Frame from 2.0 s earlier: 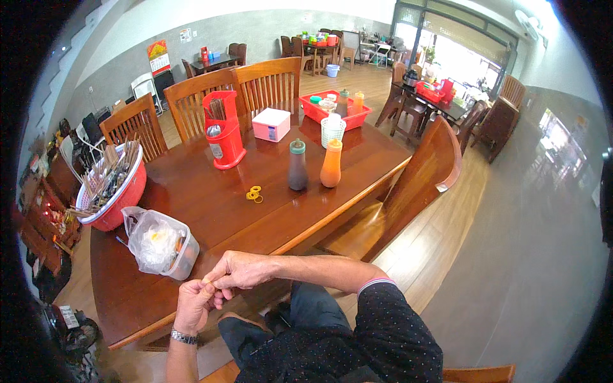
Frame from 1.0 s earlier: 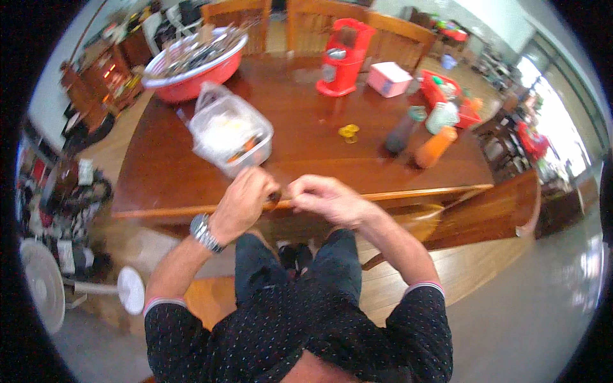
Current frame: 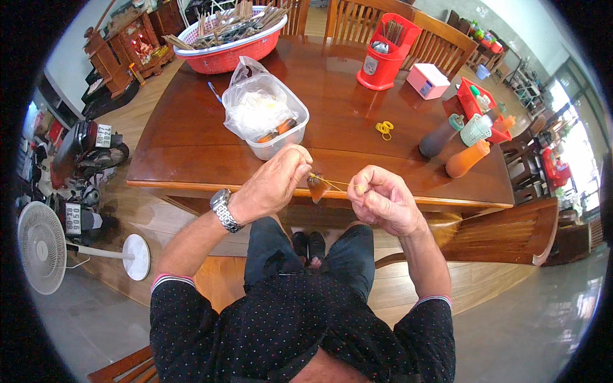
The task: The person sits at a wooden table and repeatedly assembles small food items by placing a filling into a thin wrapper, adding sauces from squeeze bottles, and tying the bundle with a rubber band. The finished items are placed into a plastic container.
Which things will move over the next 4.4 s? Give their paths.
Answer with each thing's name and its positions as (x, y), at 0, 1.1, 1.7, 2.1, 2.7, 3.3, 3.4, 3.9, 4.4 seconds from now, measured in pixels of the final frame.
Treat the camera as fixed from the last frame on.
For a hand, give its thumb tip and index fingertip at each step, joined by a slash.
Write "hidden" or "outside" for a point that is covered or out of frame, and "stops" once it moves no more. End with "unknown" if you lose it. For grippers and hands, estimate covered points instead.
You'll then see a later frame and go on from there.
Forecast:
small clear sauce pouch: (317, 187) (329, 185) (324, 185) (317, 186) (268, 134) (291, 122) (285, 122) hidden hidden
yellow rubber band: (333, 184) (328, 181) (321, 188) (316, 184) (262, 135) hidden hidden hidden hidden
left hand: (308, 167)/(303, 165) (323, 191)/(326, 184) (327, 190)/(326, 176) (315, 191)/(313, 178) (273, 143)/(265, 120) (288, 128)/(285, 116) (281, 126)/(278, 112) (268, 148)/(268, 134) (269, 157)/(274, 147)
right hand: (364, 202)/(352, 190) (335, 211)/(328, 169) (329, 228)/(317, 207) (333, 209)/(328, 202) (363, 175)/(365, 168) (374, 169)/(376, 166) (373, 169)/(375, 166) (362, 132)/(361, 128) (270, 98)/(262, 97)

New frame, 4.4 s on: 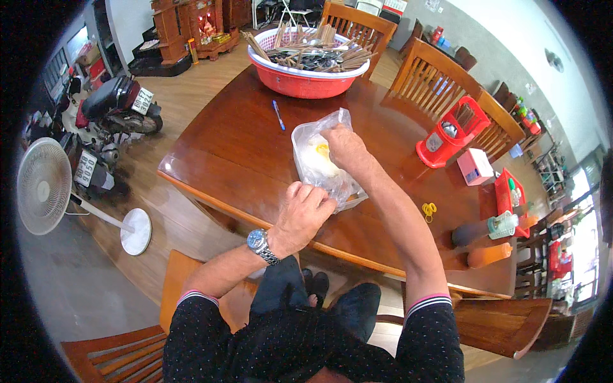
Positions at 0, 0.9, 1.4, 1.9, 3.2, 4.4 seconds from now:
small clear sauce pouch: hidden (382, 155) (383, 232) (380, 235) (372, 259) (383, 262)
clear plastic bag of wrappers: (322, 158) (334, 150) (338, 159) stops
left hand: (324, 212)/(333, 204) (317, 192)/(316, 163) (371, 231)/(371, 230) (365, 239)/(366, 236) (376, 272)/(376, 253) (370, 266)/(369, 262)
right hand: (334, 145)/(326, 140) (394, 159)/(388, 164) (399, 244)/(393, 243) (399, 247)/(392, 244) (366, 271)/(364, 265) (387, 280)/(409, 255)

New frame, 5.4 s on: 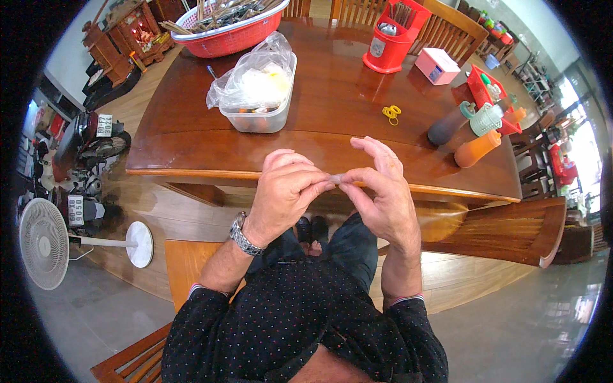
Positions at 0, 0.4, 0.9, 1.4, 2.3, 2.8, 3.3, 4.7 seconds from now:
small clear sauce pouch: (334, 179) (340, 174) (338, 174) (335, 178) (342, 183) (343, 177) (335, 180) (337, 150)
left hand: (325, 186)/(324, 179) (329, 181)/(325, 173) (330, 181)/(328, 174) (335, 185)/(331, 175) (330, 175)/(333, 170) (329, 171)/(330, 166) (331, 172)/(332, 168) (341, 155)/(337, 139)
right hand: (347, 190)/(345, 176) (354, 187)/(360, 171) (347, 192)/(347, 176) (347, 190)/(346, 177) (349, 201)/(350, 176) (354, 189)/(353, 174) (349, 195)/(347, 175) (328, 172)/(334, 147)

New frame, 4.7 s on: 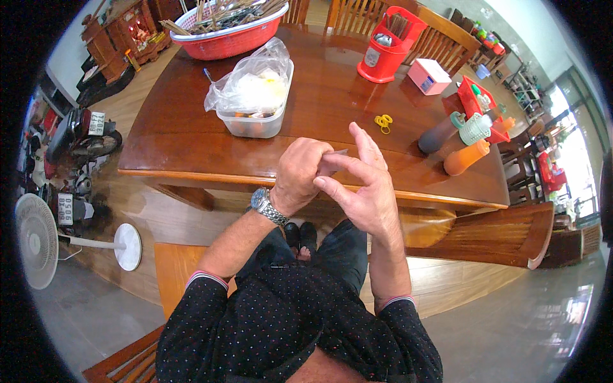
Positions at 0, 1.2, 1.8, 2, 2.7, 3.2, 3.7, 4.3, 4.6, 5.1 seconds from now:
small clear sauce pouch: (331, 161) (331, 170) (329, 166) (329, 165) (317, 161) (308, 159) (313, 163) (324, 169) stops
orange sauce squeeze bottle: (466, 158) (466, 158) (466, 158) (466, 158) (471, 154) (432, 150) (363, 146) (298, 144) (252, 152) (166, 158)
left hand: (335, 166)/(331, 151) (342, 171)/(337, 156) (342, 167)/(330, 156) (342, 166)/(331, 155) (337, 164)/(320, 156) (332, 166)/(312, 159) (333, 171)/(313, 164) (344, 177)/(327, 167) stops
right hand: (322, 182)/(328, 158) (324, 193)/(334, 168) (321, 190)/(340, 162) (320, 193)/(339, 162) (451, 151)/(473, 157) (437, 163)/(456, 140) (422, 153)/(397, 124) (408, 154)/(387, 125) (414, 152)/(388, 123) (417, 147)/(388, 121)

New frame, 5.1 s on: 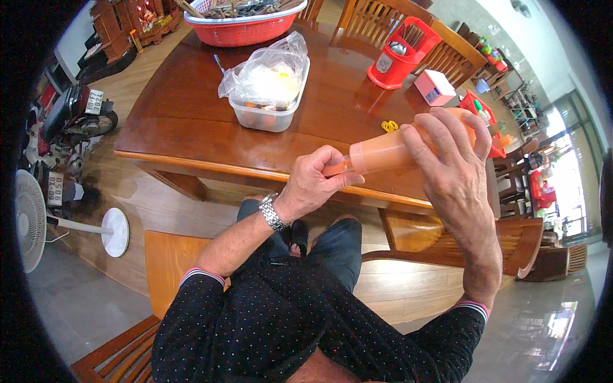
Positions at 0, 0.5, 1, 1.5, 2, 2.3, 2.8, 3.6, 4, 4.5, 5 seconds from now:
small clear sauce pouch: (335, 168) (328, 158) (309, 161) (311, 166) (331, 168) (329, 175) (334, 182) (332, 181) (332, 180) (325, 169) (321, 164)
orange sauce squeeze bottle: (402, 147) (404, 134) (426, 142) (431, 141) stops
dark sauce squeeze bottle with green cap: (451, 147) (451, 147) (451, 147) (446, 145) (461, 157) (414, 169) (398, 174) (395, 166) (399, 165) (461, 149) (458, 161)
left hand: (355, 180)/(340, 169) (350, 165)/(332, 161) (337, 161)/(316, 155) (341, 166)/(320, 161) (353, 176)/(333, 169) (351, 183)/(332, 176) (358, 191)/(339, 180) (359, 190)/(338, 180) (358, 189)/(337, 179) (352, 178)/(332, 170) (351, 173)/(330, 165)
right hand: (430, 157)/(408, 130) (422, 158)/(428, 126) (403, 141)/(423, 140) (434, 142)/(453, 141) (447, 165)/(468, 143) (431, 169)/(422, 144) (412, 178)/(402, 150) (414, 173)/(406, 148) (414, 171)/(406, 145) (443, 158)/(457, 141) (452, 152)/(462, 153)

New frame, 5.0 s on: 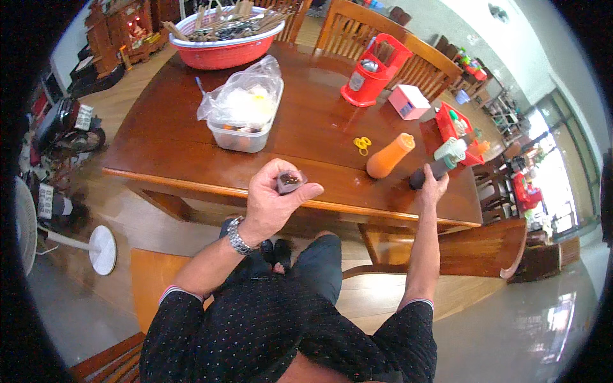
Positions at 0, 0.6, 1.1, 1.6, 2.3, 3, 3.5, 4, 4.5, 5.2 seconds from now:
small clear sauce pouch: (290, 181) (288, 183) (301, 187) (306, 184) (321, 178) (286, 184) (249, 142) (246, 133) (295, 132) (329, 152)
orange sauce squeeze bottle: (389, 156) (399, 152) (414, 155) stops
yellow rubber band: hidden hidden hidden hidden hidden hidden (360, 152) (361, 150) (354, 141) (343, 134)
left hand: (318, 189)/(298, 182) (315, 189)/(296, 184) (326, 198)/(311, 189) (326, 197)/(318, 161) (317, 161)/(317, 135) (296, 175)/(283, 176) (249, 129)/(241, 129) (249, 115)/(242, 113) (300, 115)/(287, 109) (339, 135)/(328, 129)
right hand: (428, 163)/(438, 164) (378, 158)/(412, 152) (335, 206)/(338, 180) (319, 183)/(320, 179) (330, 168)/(328, 163) (347, 146)/(345, 149) (361, 151)/(367, 154) (367, 145)/(363, 144) (366, 139)/(363, 137) (355, 137)/(356, 135)

